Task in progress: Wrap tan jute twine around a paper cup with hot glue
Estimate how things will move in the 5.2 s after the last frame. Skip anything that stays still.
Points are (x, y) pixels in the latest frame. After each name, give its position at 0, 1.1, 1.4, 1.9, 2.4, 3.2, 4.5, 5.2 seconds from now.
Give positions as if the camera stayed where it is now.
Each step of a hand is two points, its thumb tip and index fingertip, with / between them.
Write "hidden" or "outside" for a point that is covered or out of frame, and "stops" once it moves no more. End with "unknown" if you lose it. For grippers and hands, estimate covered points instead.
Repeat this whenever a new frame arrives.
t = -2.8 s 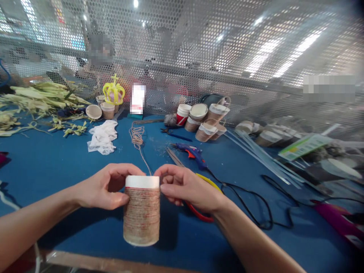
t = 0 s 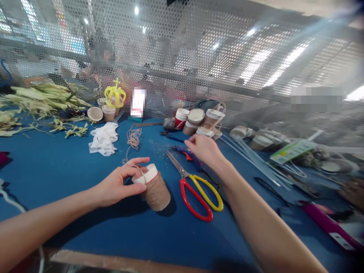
twine-wrapped paper cup: (155, 189) (151, 176) (149, 175) (148, 174) (150, 176) (151, 176) (150, 174) (150, 177)
blue hot glue gun: (192, 156) (191, 179) (187, 185) (183, 192) (188, 187) (191, 183) (183, 192) (190, 182)
left hand: (146, 187)/(140, 189) (143, 175)/(141, 179) (144, 174)/(141, 179) (144, 174)/(143, 178) (143, 176)/(144, 178) (143, 179)/(143, 181) (143, 178)/(142, 182) (141, 180)/(139, 183)
right hand: (184, 143)/(185, 146) (176, 184)/(180, 192) (176, 187)/(174, 190) (175, 191)/(175, 194) (176, 189)/(176, 193) (182, 185)/(178, 190) (176, 190)/(176, 201) (183, 186)/(177, 189)

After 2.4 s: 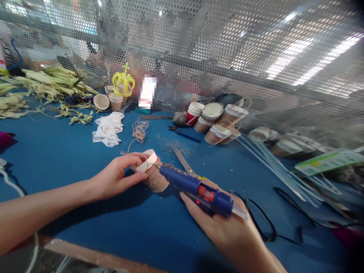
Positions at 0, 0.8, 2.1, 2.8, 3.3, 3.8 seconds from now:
blue hot glue gun: (199, 193) (203, 190) (193, 199) (201, 188) stops
left hand: (146, 174)/(147, 175) (146, 176)/(146, 178) (146, 176)/(144, 179) (144, 178)/(142, 180) (144, 179)/(139, 182) (143, 180)/(138, 183)
right hand: (183, 193)/(182, 197) (191, 190)/(185, 194) (183, 194)/(182, 206) (191, 190)/(184, 193) (192, 186)/(186, 190) (194, 189)/(187, 193)

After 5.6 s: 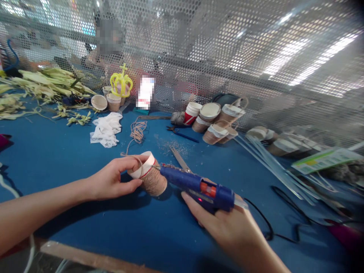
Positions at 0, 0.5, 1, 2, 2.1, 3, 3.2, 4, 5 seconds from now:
blue hot glue gun: (200, 189) (190, 201) (200, 188) (198, 179) (198, 178) (195, 192) (189, 196) (196, 168) (198, 159)
left hand: (141, 181)/(136, 182) (142, 179)/(135, 182) (140, 179)/(137, 182) (140, 179)/(136, 182) (140, 179)/(135, 182) (142, 177)/(140, 180) (142, 179)/(137, 181) (141, 179)/(134, 181) (142, 180)/(143, 178)
right hand: (191, 189)/(186, 194) (182, 198)/(176, 205) (188, 192)/(183, 194) (189, 190)/(182, 193) (190, 188)/(182, 192) (185, 191)/(178, 198) (180, 196)/(179, 206) (182, 175)/(195, 195) (136, 160)/(147, 165)

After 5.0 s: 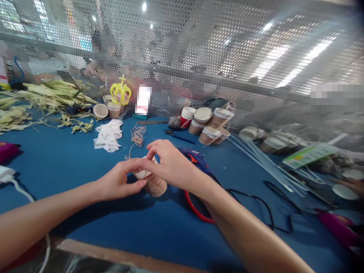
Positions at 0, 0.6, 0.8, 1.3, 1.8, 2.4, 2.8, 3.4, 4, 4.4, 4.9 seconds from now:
twine-wrapped paper cup: (155, 181) (154, 183) (153, 185) (153, 187) (154, 190) (151, 193) (150, 194) (148, 192) (148, 191) (146, 195) (148, 197)
left hand: (145, 180)/(146, 178) (146, 179)/(144, 180) (146, 181)/(144, 182) (145, 182)/(144, 182) (143, 186)/(141, 187) (140, 183)/(134, 179) (140, 181)/(141, 178) (146, 189)/(143, 185) (147, 186)/(143, 184) (146, 187)/(146, 189) (145, 191)/(145, 194)
right hand: (139, 162)/(150, 166) (166, 160)/(169, 168) (169, 161)/(170, 168) (166, 163)/(166, 169) (163, 166)/(166, 171) (166, 169)/(170, 173) (165, 174)/(172, 176) (157, 180)/(164, 184) (158, 175)/(165, 180) (154, 180)/(160, 187) (151, 154)/(155, 157)

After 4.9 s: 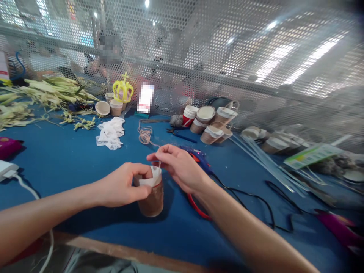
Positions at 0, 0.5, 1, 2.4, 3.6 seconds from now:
twine-wrapped paper cup: (151, 194) (154, 208) (156, 181) (155, 173) (156, 174)
blue hot glue gun: (199, 158) (199, 158) (199, 158) hidden (199, 186)
tan jute twine: (146, 136) (148, 119) (135, 133) stops
left hand: (148, 188)/(148, 191) (155, 199)/(147, 195) (151, 176)/(143, 180) (149, 170)/(143, 175) (150, 172)/(148, 175)
right hand: (154, 152)/(158, 154) (138, 116)/(138, 117) (190, 138)/(197, 146) unknown

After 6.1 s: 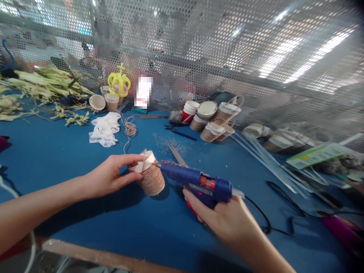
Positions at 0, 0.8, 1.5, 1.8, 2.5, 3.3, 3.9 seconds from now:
blue hot glue gun: (200, 184) (200, 183) (192, 191) (189, 190) (198, 182) (197, 177) (190, 188)
right hand: (188, 185)/(182, 192) (189, 185)/(184, 188) (182, 194)/(179, 200) (181, 191)/(178, 199) (186, 183)/(186, 195) (185, 189)/(187, 201) (179, 192)/(179, 199)

